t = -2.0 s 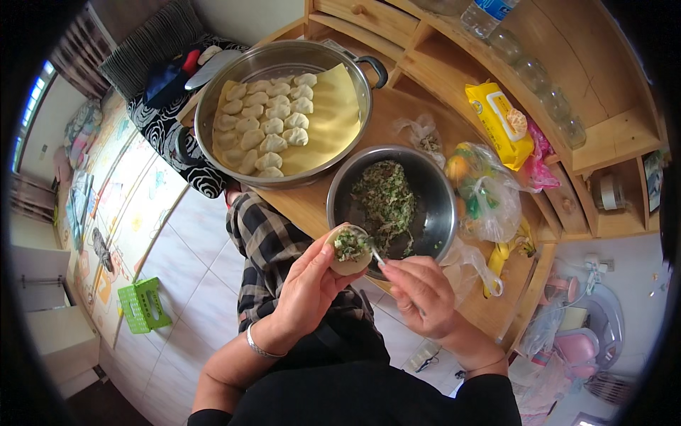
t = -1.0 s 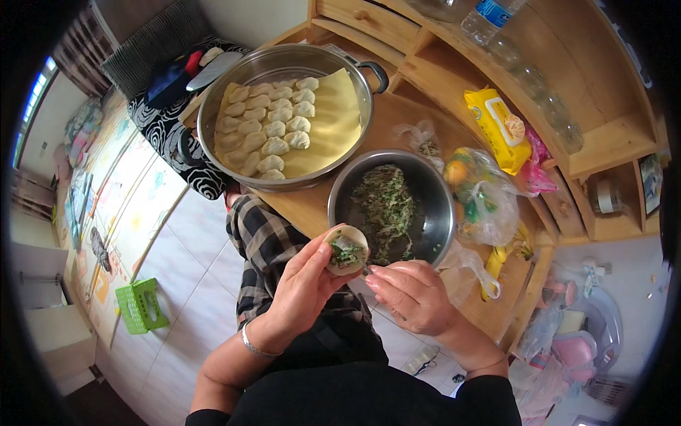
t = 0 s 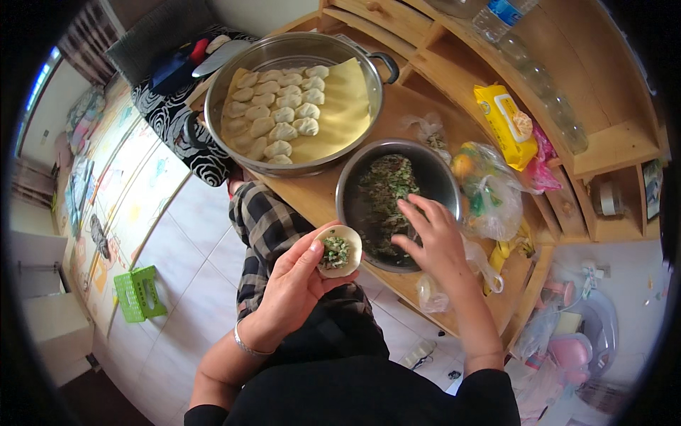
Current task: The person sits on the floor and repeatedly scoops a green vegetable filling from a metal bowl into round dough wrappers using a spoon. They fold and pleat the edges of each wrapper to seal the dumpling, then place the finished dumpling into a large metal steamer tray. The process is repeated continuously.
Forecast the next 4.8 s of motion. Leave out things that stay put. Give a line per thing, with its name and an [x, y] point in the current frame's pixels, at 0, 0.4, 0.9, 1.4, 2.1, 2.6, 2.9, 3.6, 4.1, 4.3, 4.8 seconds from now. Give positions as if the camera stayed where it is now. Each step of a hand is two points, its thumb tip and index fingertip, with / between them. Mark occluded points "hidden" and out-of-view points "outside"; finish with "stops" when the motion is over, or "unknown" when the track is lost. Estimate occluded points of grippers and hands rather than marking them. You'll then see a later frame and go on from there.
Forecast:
dumpling wrapper with green filling: [337, 251] [343, 261] [345, 265] [348, 267] [345, 277] [346, 287] [341, 289] [333, 289] [333, 284] [331, 288] [326, 288]
left hand: [316, 239]/[339, 225] [320, 250]/[345, 233] [335, 268]/[351, 243] [340, 276]/[352, 248] [337, 276]/[351, 255] [327, 288]/[352, 256] [324, 287]/[346, 251] [344, 323]/[342, 247] [344, 303]/[335, 241] [343, 305]/[334, 241] [299, 273]/[324, 239]
right hand: [402, 232]/[406, 206] [353, 290]/[346, 288] [355, 295]/[347, 288] [350, 292]/[352, 292] [345, 292]/[352, 282] [342, 299]/[339, 269] [341, 296]/[333, 278] [345, 292]/[337, 270] [339, 287]/[334, 273] [338, 290]/[332, 276] [363, 298]/[340, 244]

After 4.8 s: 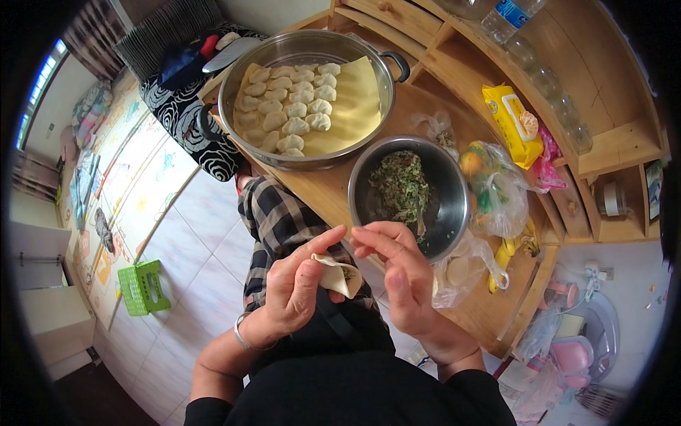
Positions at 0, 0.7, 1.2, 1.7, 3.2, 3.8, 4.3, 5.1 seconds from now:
dumpling wrapper with green filling: [339, 276] [343, 278] [331, 277] hidden [298, 265] [289, 249] [323, 136] [326, 135]
left hand: [314, 260]/[338, 228] [319, 270]/[340, 237] [332, 284]/[342, 243] [341, 307]/[345, 289] [282, 271]/[286, 218] [287, 250]/[281, 242] [270, 249]/[258, 216] [255, 252]/[249, 228]
right hand: [378, 284]/[355, 232] [322, 299]/[311, 234] [327, 298]/[304, 244] [336, 327]/[297, 283] [300, 265]/[301, 246] [301, 257]/[297, 245] [341, 134]/[343, 131] [333, 130]/[336, 125]

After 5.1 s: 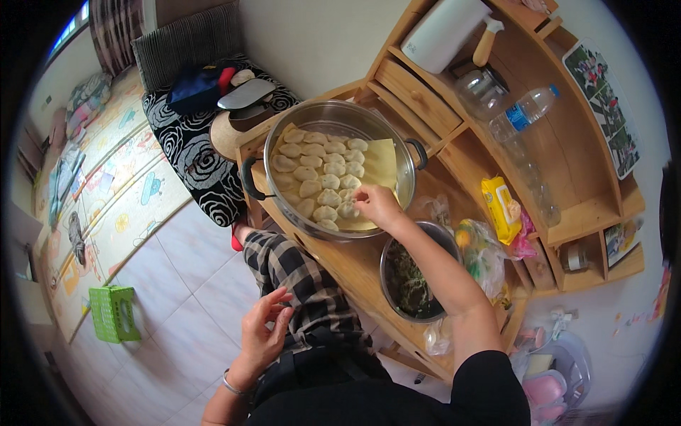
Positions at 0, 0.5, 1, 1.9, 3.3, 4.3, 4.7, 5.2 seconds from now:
round dough wrapper: hidden hidden hidden hidden hidden [472, 321] [439, 330] [366, 332]
left hand: [289, 311]/[283, 288] [321, 332]/[327, 322] [349, 334]/[354, 321] [335, 339]/[322, 357] [317, 334]/[302, 346] [344, 342]/[332, 357] [338, 342]/[327, 352] [359, 349]/[357, 336]
right hand: [354, 203]/[355, 197] [480, 283]/[484, 273] [440, 333]/[446, 327] [445, 332]/[446, 326] [439, 333]/[444, 322] [484, 322]/[485, 309] [447, 329]/[451, 308] [375, 349]/[373, 333]

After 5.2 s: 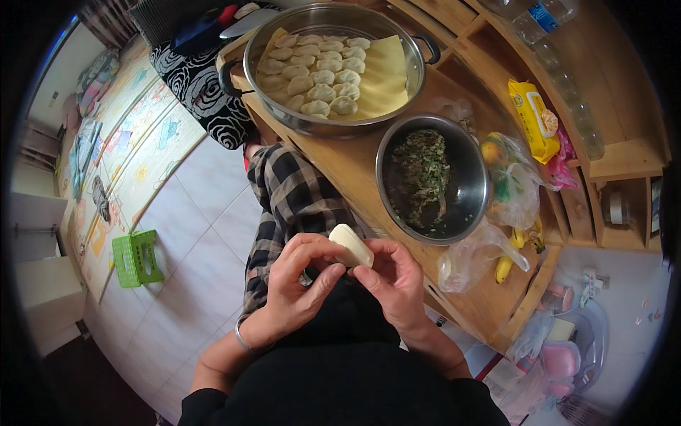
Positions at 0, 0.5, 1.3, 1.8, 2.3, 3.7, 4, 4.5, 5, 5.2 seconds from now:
metal spoon: [442, 202] [442, 202] [442, 202] [442, 202] [442, 202] [439, 199] [473, 174] [462, 150] [443, 137] [439, 138]
round dough wrapper: [351, 246] [342, 247] [344, 247] [346, 249] [348, 252] [336, 260] [349, 259] [359, 216] [382, 210] [384, 211]
left hand: [340, 267]/[338, 250] [347, 279]/[338, 251] [351, 280]/[342, 265] [336, 268]/[333, 265] [328, 263]/[329, 246] [333, 267]/[338, 252] [346, 261]/[354, 257] [354, 210]/[364, 205] [379, 202]/[385, 206] [382, 206]/[387, 210]
right hand: [361, 270]/[362, 249] [355, 277]/[351, 264] [355, 281]/[357, 259] [357, 271]/[356, 256] [365, 256]/[363, 241] [434, 206]/[427, 189] [457, 182]/[459, 173] [459, 158]/[458, 151] [440, 148]/[438, 141] [438, 148]/[436, 143]

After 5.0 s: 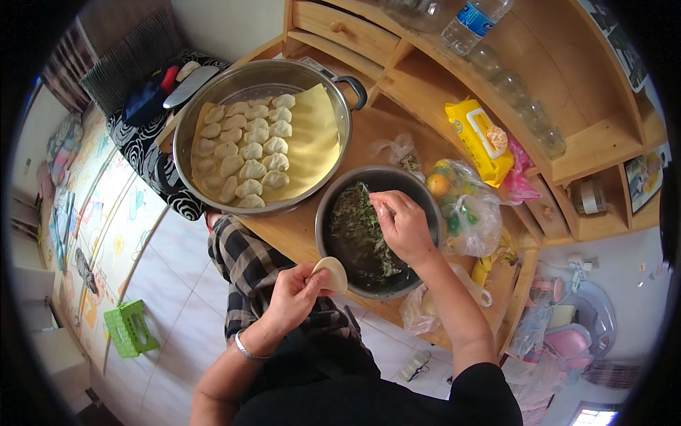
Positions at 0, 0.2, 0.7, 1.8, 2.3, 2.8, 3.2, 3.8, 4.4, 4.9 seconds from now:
metal spoon: [372, 199] [370, 200] [376, 215] [354, 228] [352, 230] [370, 248] [371, 256] [385, 261] [392, 260] [399, 267]
round dough wrapper: [331, 276] [334, 276] [338, 279] [339, 279] [340, 280] [340, 280] [339, 279] [305, 273] [340, 261] [348, 261]
left hand: [325, 270]/[335, 270] [329, 273]/[338, 273] [333, 275]/[343, 276] [334, 276]/[343, 276] [334, 277]/[343, 276] [335, 277]/[344, 277] [334, 275]/[342, 275] [295, 267]/[305, 257] [326, 258]/[342, 248] [337, 259]/[350, 244]
right hand: [378, 203]/[375, 196] [376, 203]/[374, 197] [370, 213]/[366, 206] [362, 241]/[357, 229] [361, 240]/[356, 228] [369, 253]/[359, 242] [376, 265]/[370, 255] [401, 253]/[387, 255] [406, 271]/[396, 259] [406, 286]/[403, 273]

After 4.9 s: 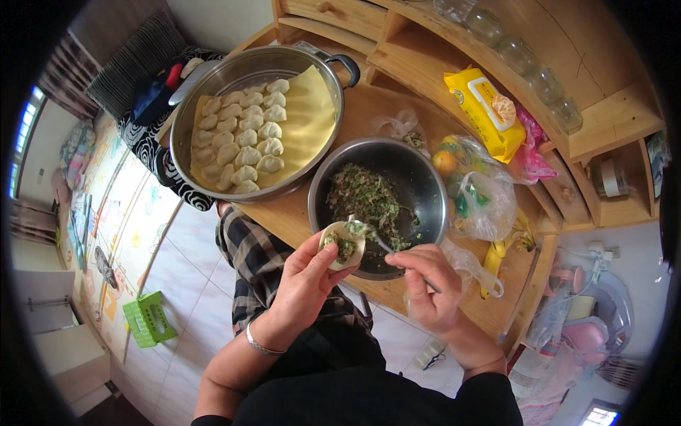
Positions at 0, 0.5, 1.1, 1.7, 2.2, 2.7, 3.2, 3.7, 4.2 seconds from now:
metal spoon: [389, 252] [399, 249] [364, 272] [374, 269] [366, 276] [362, 280] [367, 272] [371, 213] [364, 226]
round dough wrapper: [342, 245] [341, 246] [334, 245] [335, 245] [339, 247] [337, 248] [334, 253] [321, 261] [312, 271]
left hand: [329, 243]/[345, 228] [334, 251]/[346, 231] [346, 255]/[339, 228] [330, 248]/[340, 229] [322, 249]/[340, 228] [320, 249]/[338, 229] [314, 245]/[336, 233] [298, 252]/[327, 241] [291, 260]/[319, 250]
right hand: [401, 273]/[397, 258] [414, 265]/[408, 254] [373, 295]/[371, 276] [383, 294]/[380, 277] [375, 304]/[372, 288] [369, 308]/[363, 294] [375, 301]/[371, 285] [376, 235]/[368, 214] [373, 238]/[361, 223]

